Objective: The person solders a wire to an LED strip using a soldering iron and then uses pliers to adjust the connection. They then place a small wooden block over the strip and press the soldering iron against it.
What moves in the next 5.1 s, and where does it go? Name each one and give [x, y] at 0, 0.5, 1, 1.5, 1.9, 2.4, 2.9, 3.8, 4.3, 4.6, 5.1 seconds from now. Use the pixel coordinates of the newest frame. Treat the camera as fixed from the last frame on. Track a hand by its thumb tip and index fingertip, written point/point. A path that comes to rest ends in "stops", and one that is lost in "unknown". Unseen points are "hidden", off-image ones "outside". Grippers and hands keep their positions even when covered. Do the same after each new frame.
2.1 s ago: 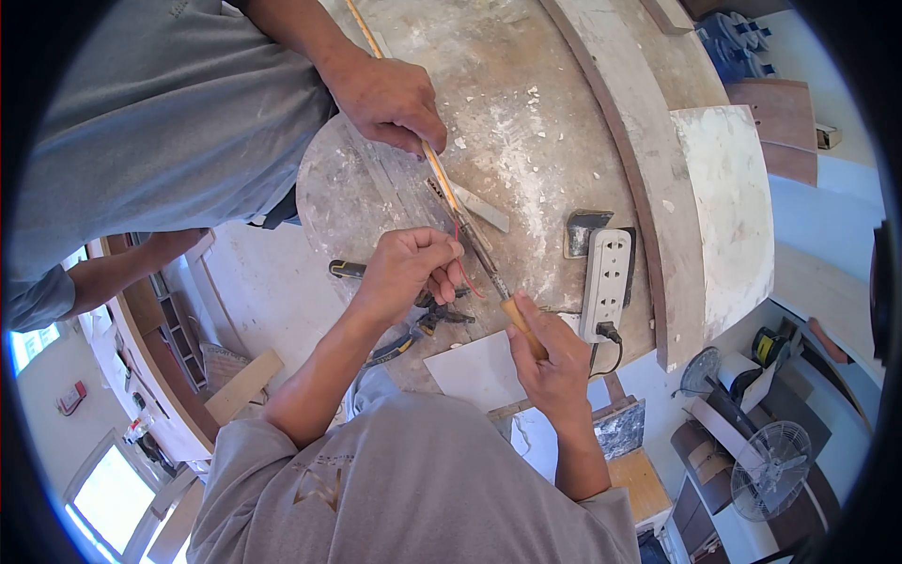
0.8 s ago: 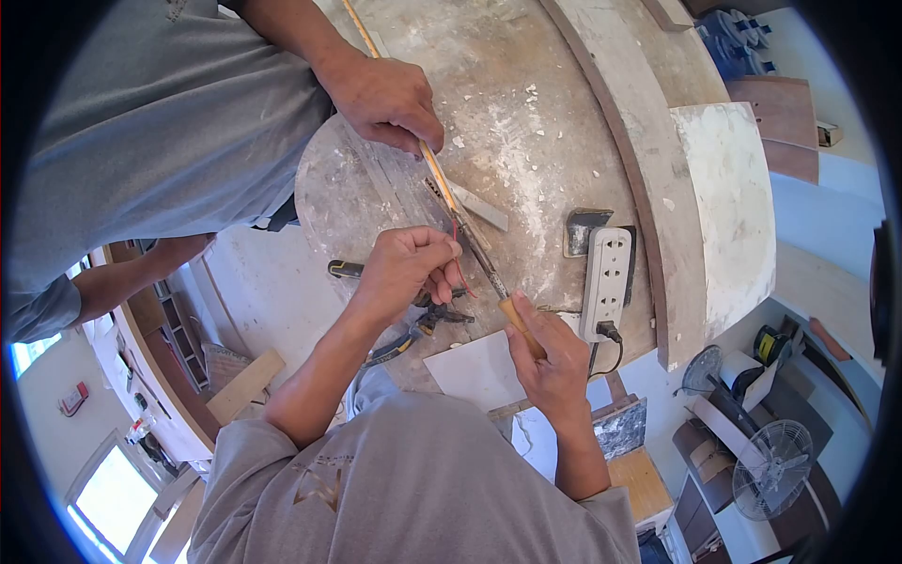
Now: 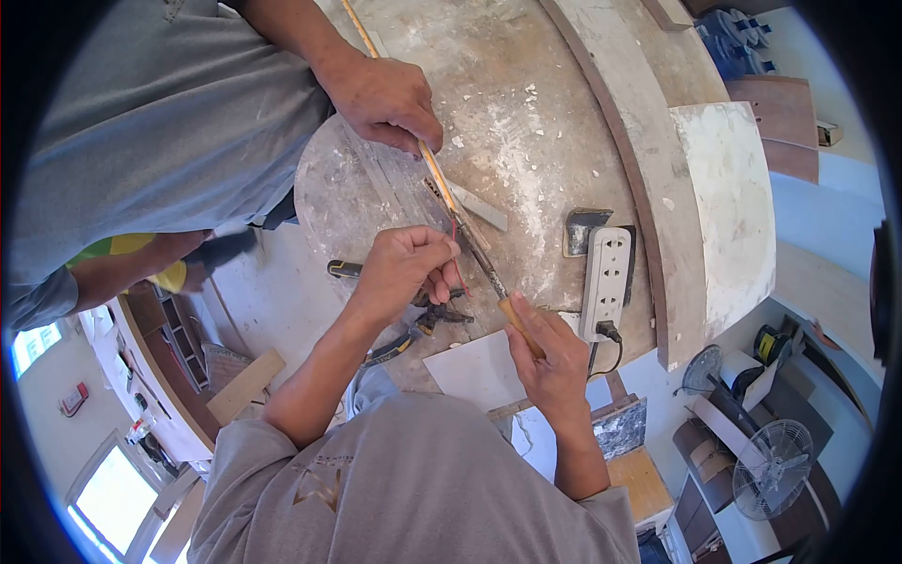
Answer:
soldering iron with wooden handle: [502, 293] [502, 293] [500, 291] [532, 296] [538, 329] [514, 308] [494, 296] stops
short red wire: [454, 251] [453, 251] [452, 249] [399, 280] [383, 287] [382, 269] [416, 267] [422, 265] stops
left hand: [453, 244]/[455, 258] [451, 244]/[454, 258] [451, 244]/[451, 259] [413, 275]/[415, 282] [401, 285]/[395, 281] [399, 268]/[396, 258] [426, 262]/[421, 254] [423, 262]/[424, 248] stops
right hand: [510, 331]/[515, 291] [512, 331]/[515, 291] [511, 330]/[515, 290] [531, 334]/[550, 298] [527, 363]/[546, 334] [514, 340]/[532, 309] [498, 328]/[514, 294] stops

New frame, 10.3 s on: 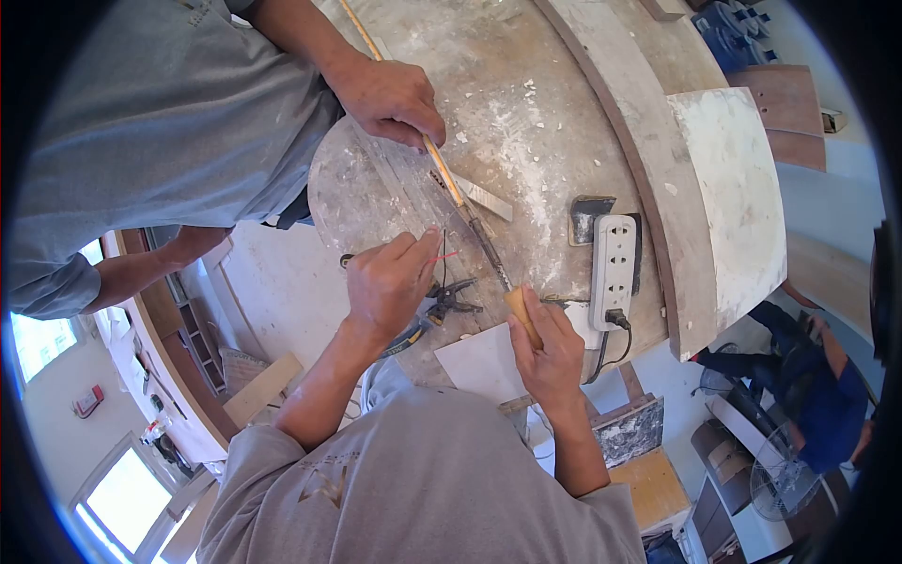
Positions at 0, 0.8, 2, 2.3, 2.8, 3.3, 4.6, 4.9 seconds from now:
short red wire: [435, 257] [434, 255] [435, 250] [430, 255] [423, 248] [438, 240] stops
left hand: [432, 253]/[437, 234] [435, 248]/[434, 234] [431, 244]/[437, 227] [429, 252]/[433, 234] [442, 244]/[440, 244] [459, 245]/[454, 259] stops

